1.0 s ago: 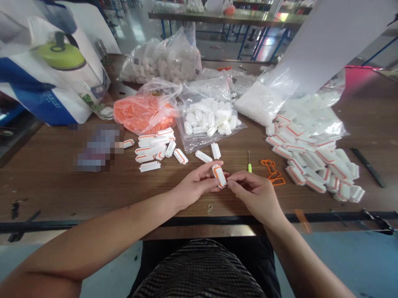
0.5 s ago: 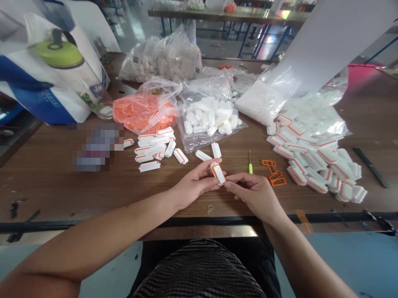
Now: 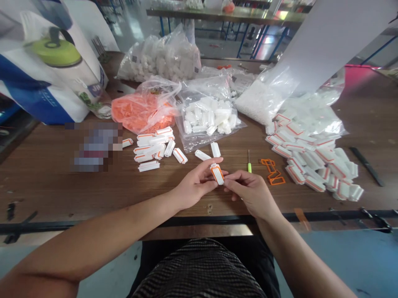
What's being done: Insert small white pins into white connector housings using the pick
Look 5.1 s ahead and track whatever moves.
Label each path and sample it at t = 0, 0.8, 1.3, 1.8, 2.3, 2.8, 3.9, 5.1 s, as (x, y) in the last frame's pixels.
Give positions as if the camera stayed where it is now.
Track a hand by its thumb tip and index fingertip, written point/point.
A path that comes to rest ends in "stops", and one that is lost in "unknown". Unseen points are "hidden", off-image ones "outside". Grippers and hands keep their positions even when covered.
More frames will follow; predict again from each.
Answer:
white connector housing with orange trim: (218, 174) (219, 177) (222, 182) (217, 185) (214, 185) (216, 181) (221, 180) (212, 169)
left hand: (221, 184)/(224, 161) (222, 184)/(228, 163) (222, 192)/(231, 167) (218, 177)/(228, 172) (215, 176)/(225, 175) (217, 173)/(227, 170) (223, 190)/(230, 169) (213, 168)/(219, 158)
right hand: (223, 181)/(224, 184) (224, 180)/(220, 182) (225, 176)/(223, 180) (222, 175)/(225, 181) (221, 176)/(221, 181) (219, 190)/(221, 194) (232, 173)/(229, 173) (257, 169)/(247, 170)

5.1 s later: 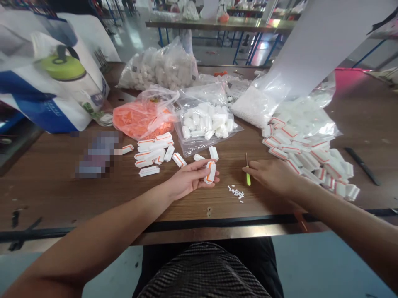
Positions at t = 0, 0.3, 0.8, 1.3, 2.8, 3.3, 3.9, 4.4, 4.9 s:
green-handled pick: (248, 174) (253, 167) (246, 163) (244, 169) (241, 176) (240, 177) (236, 178) (243, 179) (242, 178)
left hand: (211, 171)/(216, 162) (211, 169)/(214, 162) (215, 179)/(221, 166) (215, 178)/(221, 166) (207, 168)/(216, 161) (209, 170)/(214, 159) (212, 182)/(214, 159) (217, 186)/(217, 161) (218, 188)/(220, 163)
right hand: (254, 172)/(245, 172) (249, 166)/(248, 168) (245, 152)/(239, 163) (240, 161)/(233, 169) (239, 170)/(230, 178) (240, 171)/(230, 179) (234, 172)/(227, 181) (242, 173)/(231, 178) (242, 172)/(231, 175)

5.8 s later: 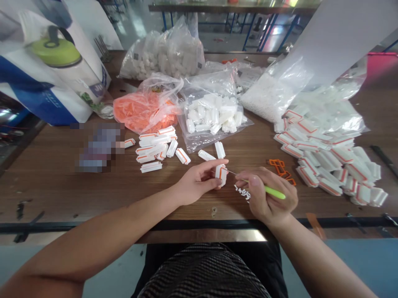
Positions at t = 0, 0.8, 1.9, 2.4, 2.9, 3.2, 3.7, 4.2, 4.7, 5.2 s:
green-handled pick: (257, 185) (258, 179) (259, 184) (256, 186) (256, 184) (251, 191) (258, 174) (258, 174) (256, 173) (257, 179)
left hand: (225, 182)/(229, 162) (219, 172)/(229, 165) (222, 175)/(229, 163) (221, 175)/(228, 162) (223, 178)/(228, 162) (223, 177)/(227, 162) (223, 183)/(231, 168) (223, 182)/(231, 167) (222, 176)/(230, 167) (214, 168)/(223, 161)
right hand: (250, 177)/(239, 178) (253, 171)/(241, 175) (255, 176)/(242, 178) (247, 178)/(237, 179) (251, 176)/(239, 178) (243, 182)/(234, 185) (256, 165)/(243, 173) (256, 165)/(243, 173) (254, 165)/(242, 172) (256, 169)/(243, 179)

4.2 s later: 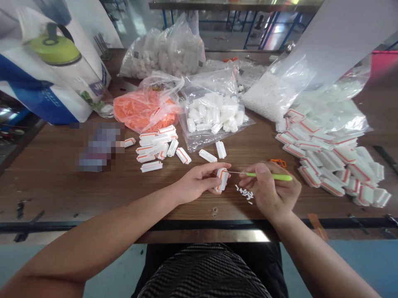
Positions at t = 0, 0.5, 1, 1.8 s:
white connector housing with orange trim: (221, 180) (220, 180) (216, 172) (217, 171)
left hand: (224, 182)/(232, 167) (223, 176)/(231, 167) (215, 167)/(225, 161) (216, 170)/(224, 160)
right hand: (258, 166)/(245, 173) (256, 165)/(243, 172) (258, 170)/(244, 179) (250, 173)/(240, 182)

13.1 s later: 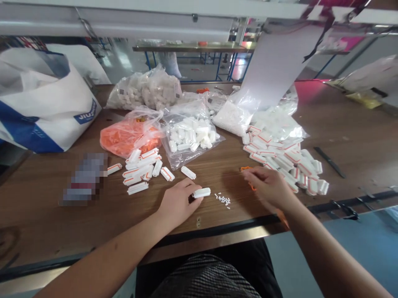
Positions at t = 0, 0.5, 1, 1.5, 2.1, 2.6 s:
plain white connector housing: (202, 193) (201, 193) (202, 195) (203, 197) (203, 198) (198, 200)
left hand: (200, 196)/(203, 192) (199, 196)/(201, 192) (200, 198)/(203, 193) (201, 200)/(205, 195) (201, 205)/(199, 193) (200, 204)/(199, 201)
right hand: (242, 174)/(239, 177) (228, 184)/(226, 188) (224, 190)/(224, 199) (224, 189)/(225, 198) (218, 191)/(219, 196) (199, 196)/(202, 202)

